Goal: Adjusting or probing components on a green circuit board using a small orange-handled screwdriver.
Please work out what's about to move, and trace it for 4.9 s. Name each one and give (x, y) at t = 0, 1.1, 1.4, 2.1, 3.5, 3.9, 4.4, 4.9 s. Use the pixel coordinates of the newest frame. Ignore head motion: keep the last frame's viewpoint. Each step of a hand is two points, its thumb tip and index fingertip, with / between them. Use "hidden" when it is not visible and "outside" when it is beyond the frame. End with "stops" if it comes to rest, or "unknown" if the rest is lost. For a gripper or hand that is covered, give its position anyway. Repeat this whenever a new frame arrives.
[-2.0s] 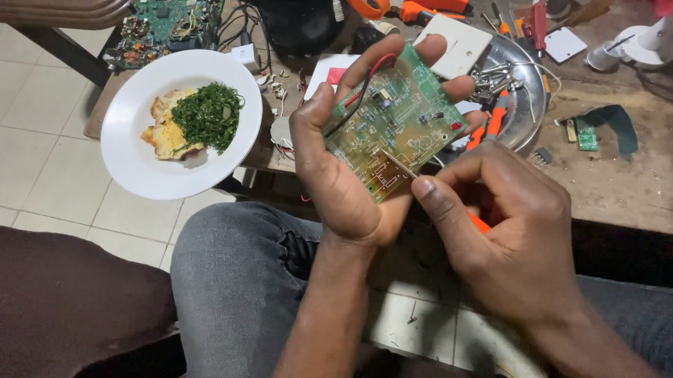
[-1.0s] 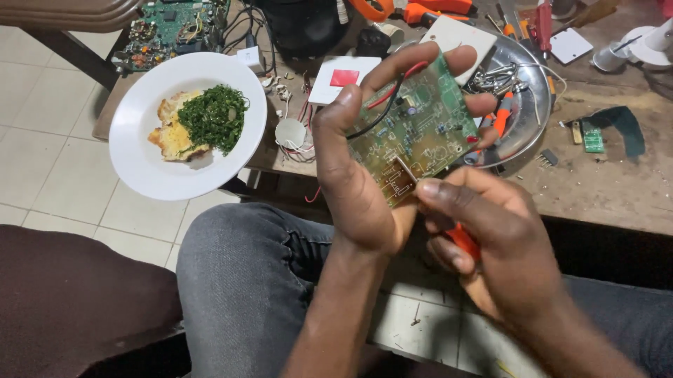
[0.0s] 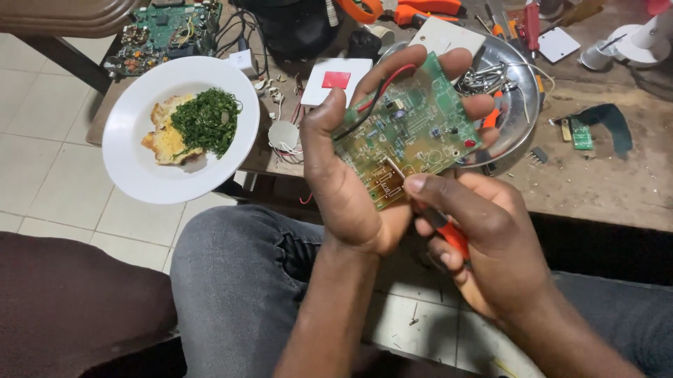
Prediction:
green circuit board with red and black wires: (406, 130) (408, 135) (425, 143) (432, 147) (434, 150) stops
small orange and grey screwdriver: (429, 212) (447, 181) (474, 164) (468, 166) (458, 181) (458, 178) (462, 175) (456, 181)
left hand: (339, 94)/(419, 56) (355, 92)/(427, 61) (393, 89)/(462, 84) (414, 101)/(468, 94) (407, 99)/(476, 98) (399, 100)/(466, 96) (409, 98)/(477, 94) (408, 97)/(476, 97)
right hand: (419, 177)/(423, 206) (427, 180)/(451, 200) (434, 185)/(434, 160) (445, 177)/(439, 175) (432, 190)/(429, 182) (439, 189)/(437, 178) (447, 181)/(444, 176) (444, 183)/(438, 178)

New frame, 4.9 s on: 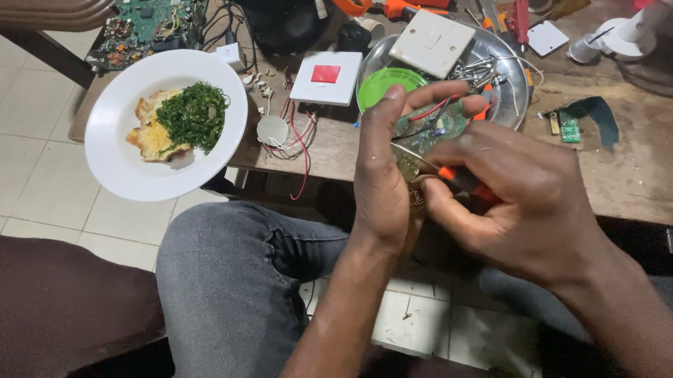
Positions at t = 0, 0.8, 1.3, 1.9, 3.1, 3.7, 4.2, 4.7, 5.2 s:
green circuit board with red and black wires: (424, 145) (397, 135) (376, 128) (388, 131) (384, 130) (380, 130) stops
small orange and grey screwdriver: (446, 173) (442, 178) (410, 195) (408, 202) (416, 194) (413, 193) (410, 197) (415, 207) (417, 204)
left hand: (396, 89)/(465, 88) (349, 97)/(401, 61) (335, 114)/(347, 51) (336, 104)/(384, 59) (340, 107)/(392, 57) (342, 107)/(381, 59) (354, 113)/(384, 55) (353, 112)/(387, 62) (335, 108)/(377, 61)
right hand: (434, 176)/(428, 171) (440, 187)/(433, 179) (403, 187)/(413, 187) (400, 200)/(405, 199) (409, 191)/(420, 193) (403, 187)/(414, 185) (401, 191)/(409, 193) (398, 196)/(410, 197) (398, 193)/(408, 191)

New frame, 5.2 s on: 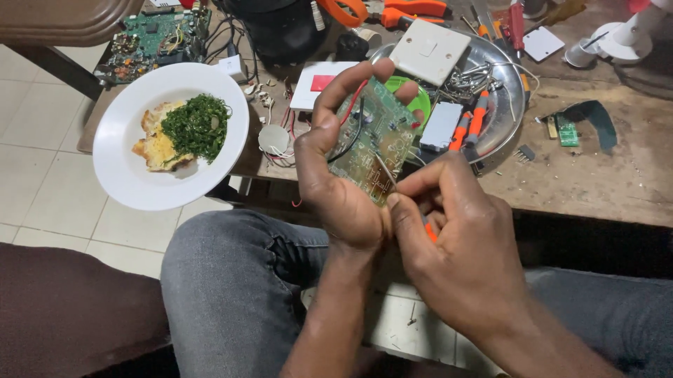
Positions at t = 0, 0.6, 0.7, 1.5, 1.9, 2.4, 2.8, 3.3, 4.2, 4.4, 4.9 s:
green circuit board with red and black wires: (373, 140) (374, 141) (371, 142) (377, 144) (377, 144) (382, 137) (412, 143) (410, 158) (439, 182) (425, 177) (426, 184)
small orange and grey screwdriver: (416, 212) (411, 206) (412, 203) (416, 201) (412, 201) (425, 211) (441, 186) (487, 168) (498, 149) (490, 158) (467, 172)
left hand: (333, 121)/(373, 75) (353, 130)/(375, 76) (341, 128)/(366, 78) (344, 129)/(376, 82) (337, 127)/(362, 84) (367, 130)/(391, 73) (400, 128)/(441, 85) (374, 105)/(430, 91) (417, 117)/(467, 116) (400, 119)/(455, 111) (412, 119)/(464, 120)
right hand: (398, 202)/(407, 200) (402, 200)/(408, 200) (400, 200)/(407, 199) (401, 194)/(410, 195) (411, 198)/(415, 202) (420, 186)/(414, 190) (447, 186)/(450, 192) (455, 194)/(458, 170) (466, 150)/(464, 150) (457, 178)/(459, 163) (458, 174)/(444, 174)

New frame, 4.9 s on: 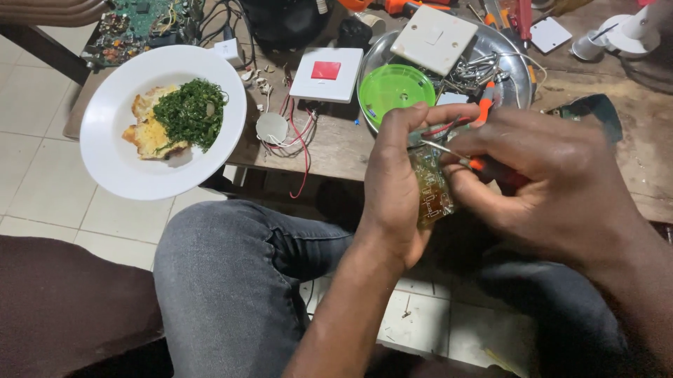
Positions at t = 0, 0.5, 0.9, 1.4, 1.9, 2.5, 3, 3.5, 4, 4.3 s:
green circuit board with red and black wires: (432, 175) (430, 173) (424, 171) (424, 168) (423, 174) (427, 171) (420, 165) (423, 153) (427, 158) (429, 160)
small orange and grey screwdriver: (476, 164) (468, 166) (458, 176) (457, 182) (461, 171) (464, 187) (471, 152) (499, 177) stops
left hand: (420, 107)/(474, 109) (418, 111)/(470, 113) (406, 108)/(462, 108) (407, 110)/(460, 112) (409, 112)/(465, 117) (407, 113)/(464, 115) (389, 95)/(454, 92) (381, 79)/(454, 83) (389, 78)/(467, 87) (346, 69)/(470, 91)
right hand: (466, 165)/(452, 166) (466, 166)/(456, 169) (455, 178)/(445, 178) (450, 184)/(442, 185) (461, 174)/(449, 171) (447, 193)/(444, 194) (464, 171)/(458, 133) (478, 179)/(474, 172) (483, 176)/(480, 166) (482, 178)/(484, 175)

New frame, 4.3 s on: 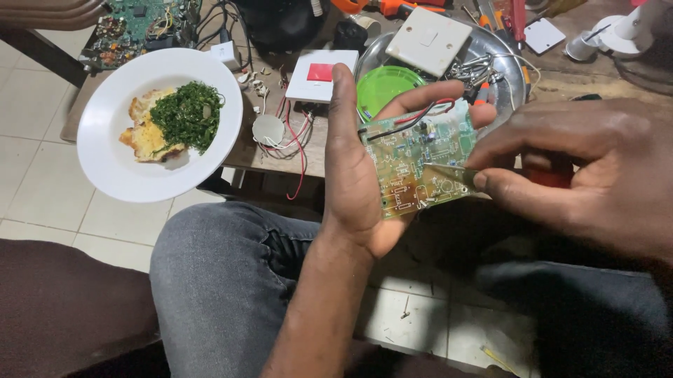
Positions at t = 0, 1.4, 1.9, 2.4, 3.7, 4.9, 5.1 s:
green circuit board with red and black wires: (422, 158) (405, 145) (399, 138) (404, 152) (396, 134) (398, 136) (403, 134)
small orange and grey screwdriver: (496, 174) (457, 170) (423, 200) (433, 186) (424, 180) (418, 187) (422, 196)
left hand: (339, 68)/(461, 89) (364, 80)/(432, 73) (362, 102)/(421, 76) (382, 100)/(446, 97) (359, 99)/(412, 66) (363, 106)/(417, 77) (365, 105)/(421, 79)
right hand: (475, 175)/(477, 172) (437, 162)/(435, 159) (412, 178)/(411, 185) (424, 174)/(416, 176) (407, 167)/(414, 171) (408, 179)/(412, 179) (413, 176)/(418, 186)

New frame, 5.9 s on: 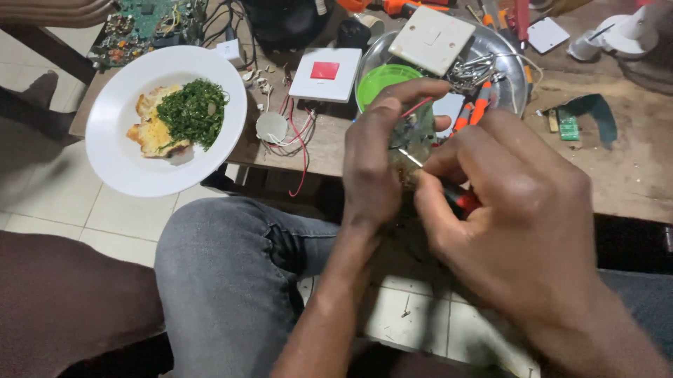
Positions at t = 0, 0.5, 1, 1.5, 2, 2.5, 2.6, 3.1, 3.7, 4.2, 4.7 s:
green circuit board with red and black wires: (413, 139) (398, 132) (390, 138) (416, 139) (427, 146) (431, 150) (430, 148) (424, 147) (419, 157) (408, 146) (415, 145)
small orange and grey screwdriver: (444, 186) (426, 189) (418, 172) (448, 153) (469, 133) (467, 132) (458, 145) (456, 146) (512, 103) (465, 161) (464, 159)
left hand: (389, 103)/(440, 90) (362, 104)/(406, 71) (353, 109)/(392, 83) (397, 112)/(446, 94) (420, 112)/(461, 95) (426, 117)/(468, 104) (421, 119)/(461, 107) (418, 118)/(459, 109) (387, 109)/(430, 91) (374, 105)/(417, 80) (369, 87)/(445, 70)
right hand: (440, 168)/(440, 181) (407, 166)/(418, 172) (408, 165)/(404, 155) (428, 156)/(425, 155) (446, 136)/(459, 157) (451, 141)/(453, 148) (441, 156)/(446, 158) (438, 159)/(433, 157) (476, 107)/(488, 122) (461, 172)/(448, 159) (450, 167)/(444, 162)

